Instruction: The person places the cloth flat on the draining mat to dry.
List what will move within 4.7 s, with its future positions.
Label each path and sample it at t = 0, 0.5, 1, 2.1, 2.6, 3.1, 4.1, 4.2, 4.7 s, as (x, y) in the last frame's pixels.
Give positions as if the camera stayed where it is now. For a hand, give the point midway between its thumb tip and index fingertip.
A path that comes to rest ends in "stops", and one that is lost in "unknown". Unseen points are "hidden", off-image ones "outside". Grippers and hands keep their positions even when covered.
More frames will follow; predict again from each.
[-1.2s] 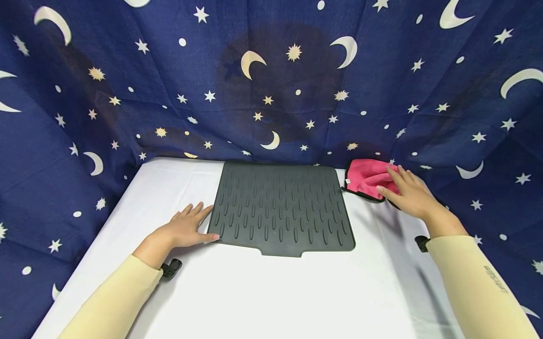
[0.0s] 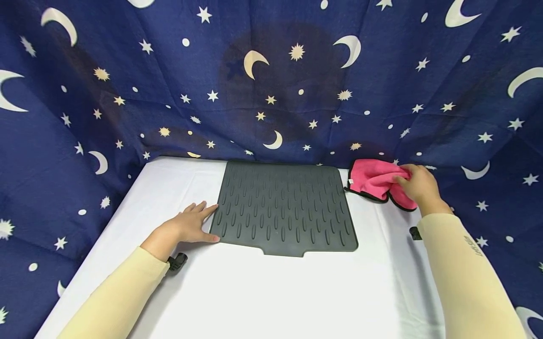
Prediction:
pink cloth with black trim: (381, 180) (380, 180) (379, 182) (373, 169) (353, 164) (330, 157) (290, 177) (290, 180) (286, 186)
right hand: (409, 172) (406, 170) (404, 163) (402, 141) (386, 132) (360, 125) (305, 157) (302, 161) (298, 174)

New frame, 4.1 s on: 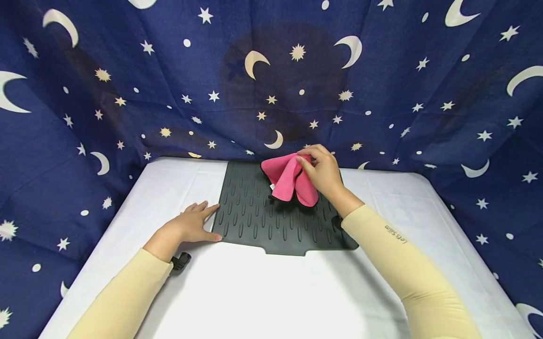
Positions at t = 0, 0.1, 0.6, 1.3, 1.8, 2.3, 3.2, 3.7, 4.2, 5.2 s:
right hand: (306, 156) (303, 161) (299, 174) (302, 170) (311, 170) (320, 177) (324, 189) (324, 191) (324, 191) (317, 190)

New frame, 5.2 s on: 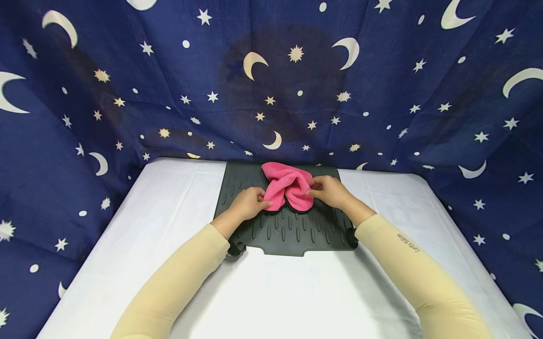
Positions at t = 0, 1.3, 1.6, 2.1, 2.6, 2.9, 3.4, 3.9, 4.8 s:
pink cloth with black trim: (288, 186) (288, 192) (287, 197) (286, 197) (285, 198) (285, 198) (284, 195) (283, 193) (282, 205)
left hand: (278, 202) (254, 187) (255, 193) (244, 196) (245, 212) (247, 217) (246, 207) (236, 192) (239, 223)
right hand: (315, 190) (329, 195) (325, 203) (337, 200) (348, 209) (350, 218) (343, 208) (347, 199) (343, 223)

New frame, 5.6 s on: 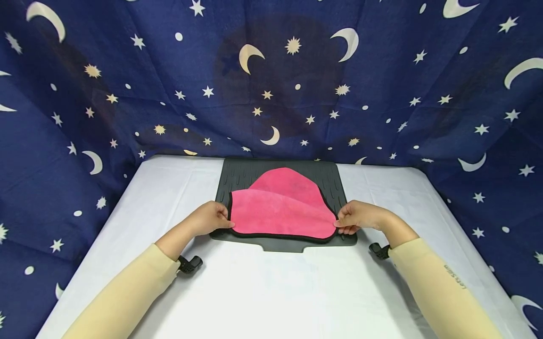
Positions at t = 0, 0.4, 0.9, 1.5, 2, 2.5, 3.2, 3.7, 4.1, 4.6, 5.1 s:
left hand: (237, 225) (235, 219) (228, 191) (251, 172) (263, 180) (263, 187) (266, 169) (273, 170) (267, 173) (247, 173) (250, 176)
right hand: (348, 229) (350, 225) (349, 202) (332, 176) (317, 175) (317, 181) (327, 173) (331, 172) (329, 176) (339, 179) (336, 177)

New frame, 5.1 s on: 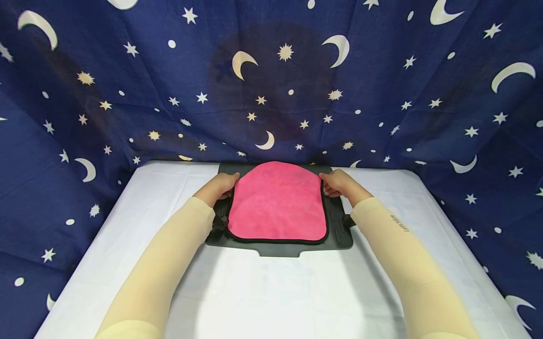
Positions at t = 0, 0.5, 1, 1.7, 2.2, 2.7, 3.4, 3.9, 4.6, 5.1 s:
left hand: (245, 181) (247, 178) (254, 172) (244, 176) (244, 168) (250, 164) (245, 164) (243, 160) (245, 159) (242, 168)
right hand: (331, 181) (326, 176) (329, 175) (330, 179) (330, 176) (328, 169) stops

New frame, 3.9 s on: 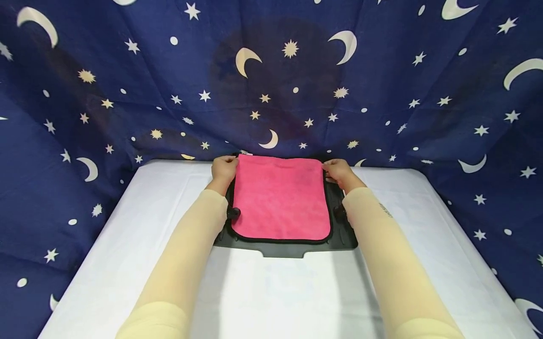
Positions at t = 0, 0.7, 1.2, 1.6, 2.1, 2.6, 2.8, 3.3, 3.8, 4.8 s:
left hand: (246, 159) (248, 158) (245, 167) (244, 188) (240, 221) (241, 229) (241, 232) (238, 237) (237, 241) (248, 191)
right hand: (330, 167) (328, 166) (329, 168) (332, 184) (337, 215) (339, 229) (341, 232) (345, 239) (348, 242) (331, 195)

